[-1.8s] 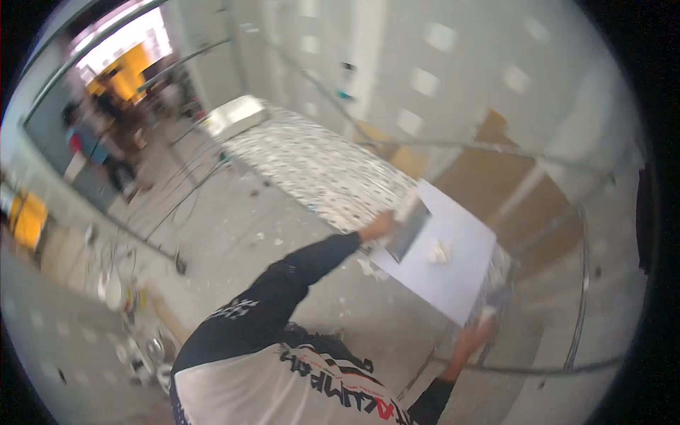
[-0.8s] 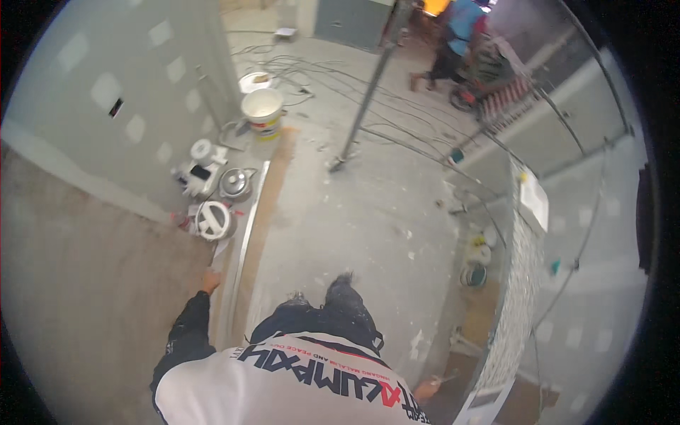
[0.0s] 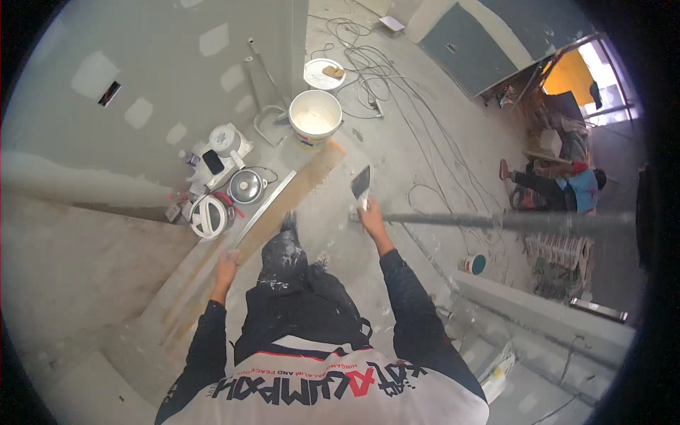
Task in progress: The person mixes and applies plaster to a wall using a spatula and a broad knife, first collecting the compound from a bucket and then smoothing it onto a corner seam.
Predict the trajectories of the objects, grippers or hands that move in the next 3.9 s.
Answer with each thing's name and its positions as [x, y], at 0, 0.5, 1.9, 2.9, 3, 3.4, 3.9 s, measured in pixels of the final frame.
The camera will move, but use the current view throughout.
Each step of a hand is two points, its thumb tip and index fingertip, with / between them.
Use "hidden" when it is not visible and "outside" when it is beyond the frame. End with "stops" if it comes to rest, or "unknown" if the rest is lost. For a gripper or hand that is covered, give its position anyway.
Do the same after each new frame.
metal spatula with white handle: [362, 189] [323, 118] [299, 135] [305, 137] [306, 139] [306, 122] [320, 112]
left hand: [236, 249]/[231, 241] [326, 182]/[322, 179] [329, 190]/[323, 191] [324, 190]/[319, 189] [324, 191]/[320, 189] [317, 192]/[315, 189] [311, 200]/[310, 196]
right hand: [360, 204]/[366, 196] [330, 125]/[326, 116] [305, 134]/[305, 134] [306, 132]/[307, 133] [310, 133]/[310, 134] [316, 119]/[313, 123] [324, 113]/[321, 112]

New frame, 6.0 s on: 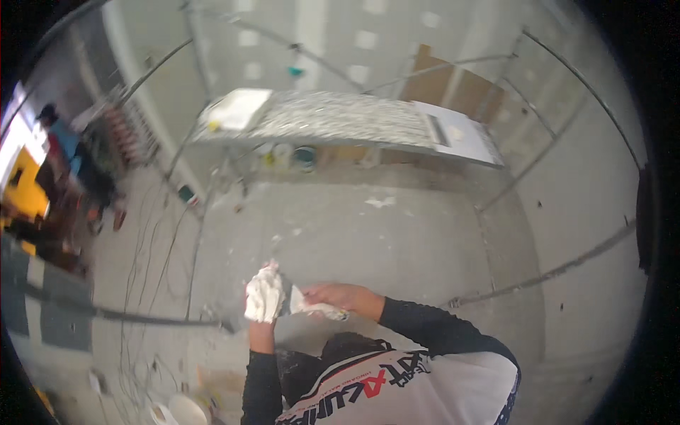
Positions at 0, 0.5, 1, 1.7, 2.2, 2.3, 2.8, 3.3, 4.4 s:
metal spatula with white handle: [294, 300] [493, 124] [473, 129] [481, 122] [487, 128] [487, 129] [497, 124] [487, 130] [475, 129]
broad knife with wooden grip: [435, 130] [435, 130] [434, 133] [457, 148] [470, 136] [470, 133] [459, 129] [459, 126] [463, 131]
left hand: [280, 283]/[272, 264] [413, 123]/[426, 131] [431, 132]/[418, 123] [450, 143]/[450, 145] [465, 134]/[467, 133] [463, 131]/[465, 132] [451, 129]/[454, 129] [452, 123]/[453, 124] [458, 128]/[444, 123]
right hand: [303, 298]/[291, 300] [491, 129]/[486, 126] [475, 136]/[477, 128] [484, 129]/[482, 120] [490, 133]/[487, 123] [491, 136]/[488, 127] [496, 133]/[494, 130] [494, 138]/[491, 131] [481, 134]/[477, 136]

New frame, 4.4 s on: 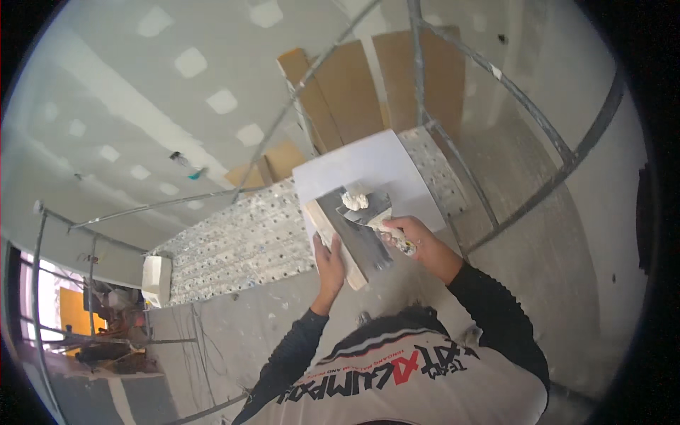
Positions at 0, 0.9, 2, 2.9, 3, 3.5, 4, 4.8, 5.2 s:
metal spatula with white handle: [374, 216] [346, 228] [376, 196] [401, 200] [399, 209] [453, 211] [481, 196] [384, 211] [258, 349]
broad knife with wooden grip: [348, 237] [327, 250] [321, 249] [297, 260] [297, 256] [322, 237] [345, 225] [347, 235] hidden
left hand: [337, 238]/[322, 229] [312, 244]/[320, 236] [310, 254]/[296, 243] [282, 257]/[277, 255] [282, 253]/[283, 252] [299, 232]/[303, 228] [326, 224]/[327, 223] [299, 330]/[293, 327] outside
right hand: [387, 221]/[383, 226] [372, 234]/[356, 222] [396, 207]/[389, 207] [416, 214]/[411, 201] [418, 218]/[412, 204] [451, 225]/[450, 225] [477, 208]/[475, 203] [386, 232]/[382, 217] [280, 356]/[272, 351]

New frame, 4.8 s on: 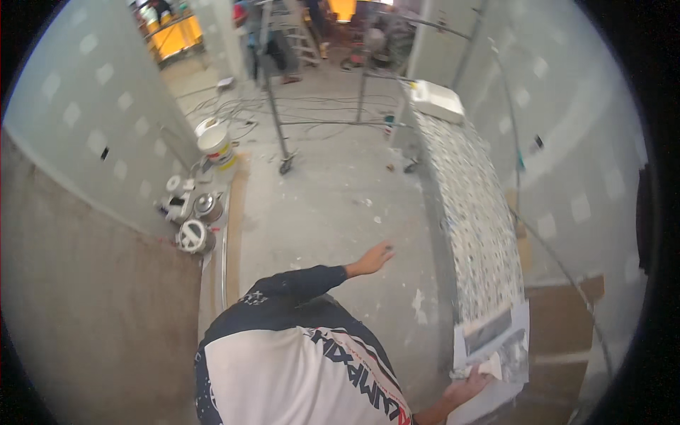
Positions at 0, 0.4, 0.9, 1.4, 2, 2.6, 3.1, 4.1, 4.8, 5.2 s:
metal spatula with white handle: [497, 363] [383, 207] [298, 147] [247, 113] [249, 117] [251, 110] [248, 105] [243, 110] [276, 114] [295, 162]
left hand: [393, 252]/[392, 244] [223, 294]/[220, 292] [225, 264]/[228, 268] [204, 203]/[206, 205] [204, 144]/[205, 146] [208, 143]/[205, 147] [207, 151]/[204, 153] [209, 179]/[206, 175] [239, 140]/[241, 141] [238, 164]/[241, 165]
right hand: [482, 364]/[491, 360] [373, 230]/[378, 221] [294, 160]/[297, 158] [247, 120]/[250, 120] [246, 119]/[250, 119] [244, 115]/[248, 115] [242, 109]/[245, 109] [238, 112]/[241, 113] [265, 119]/[269, 123] [282, 159]/[284, 162]

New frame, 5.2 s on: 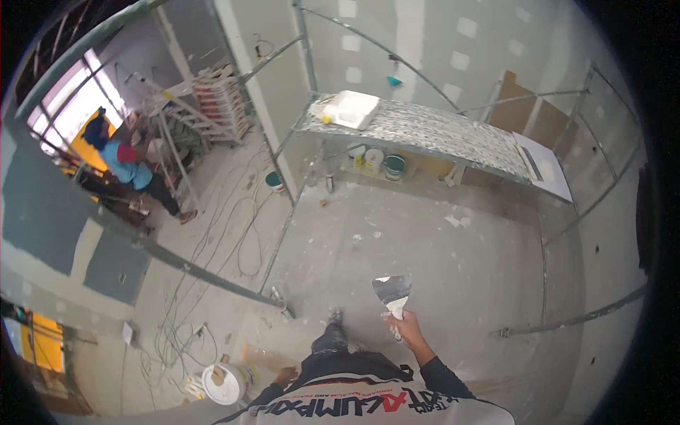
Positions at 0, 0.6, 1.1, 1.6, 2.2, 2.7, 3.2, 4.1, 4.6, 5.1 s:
metal spatula with white handle: [394, 299] [435, 250] [467, 222] [466, 183] [459, 189] [454, 200] [427, 184] [371, 66] outside outside
white cut-open jug with yellow cap: [351, 109] [351, 109] [351, 106] [341, 98] [333, 106] [342, 100] [338, 103] stops
left hand: [298, 366]/[298, 363] [320, 235]/[323, 237] [339, 121]/[339, 122] [330, 123]/[328, 121] [326, 127]/[323, 126] [339, 119]/[340, 123] [304, 214]/[302, 215] outside [83, 22]/[83, 13] [47, 80]/[41, 77]
right hand: [386, 313]/[386, 312] [417, 262]/[421, 261] [451, 229]/[454, 228] [455, 194]/[456, 192] [445, 199]/[447, 199] [440, 209]/[441, 210] [415, 197]/[416, 197] [353, 89]/[347, 85] outside outside

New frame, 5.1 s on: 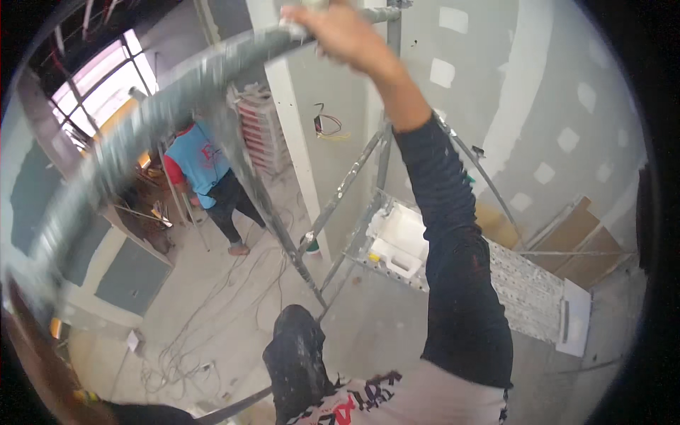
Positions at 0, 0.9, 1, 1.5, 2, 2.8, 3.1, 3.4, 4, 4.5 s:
metal spatula with white handle: [310, 6] [205, 54] [197, 71] [528, 128] [629, 165] [601, 335] [577, 345] [572, 353] [565, 352] [561, 352]
broad knife with wooden grip: [564, 321] [564, 321] [564, 321] [564, 321] [564, 321] [564, 321] [564, 321] [564, 321] [557, 322] [570, 297]
left hand: [31, 324]/[18, 304] [146, 214]/[153, 195] [201, 178]/[208, 166] [311, 178]/[296, 194] [465, 139]/[448, 171] [577, 226]/[570, 234] [569, 286]/[561, 293] [558, 319]/[548, 326] [553, 323]/[546, 321] [568, 291]/[559, 291]
right hand: [282, 16]/[301, 38] [255, 91]/[253, 80] [240, 105]/[242, 93] [544, 148]/[536, 145] [630, 164]/[625, 166] [601, 327]/[597, 330] [577, 344]/[573, 348] [568, 363]/[573, 357] [563, 362]/[566, 355] [562, 353]/[557, 356]

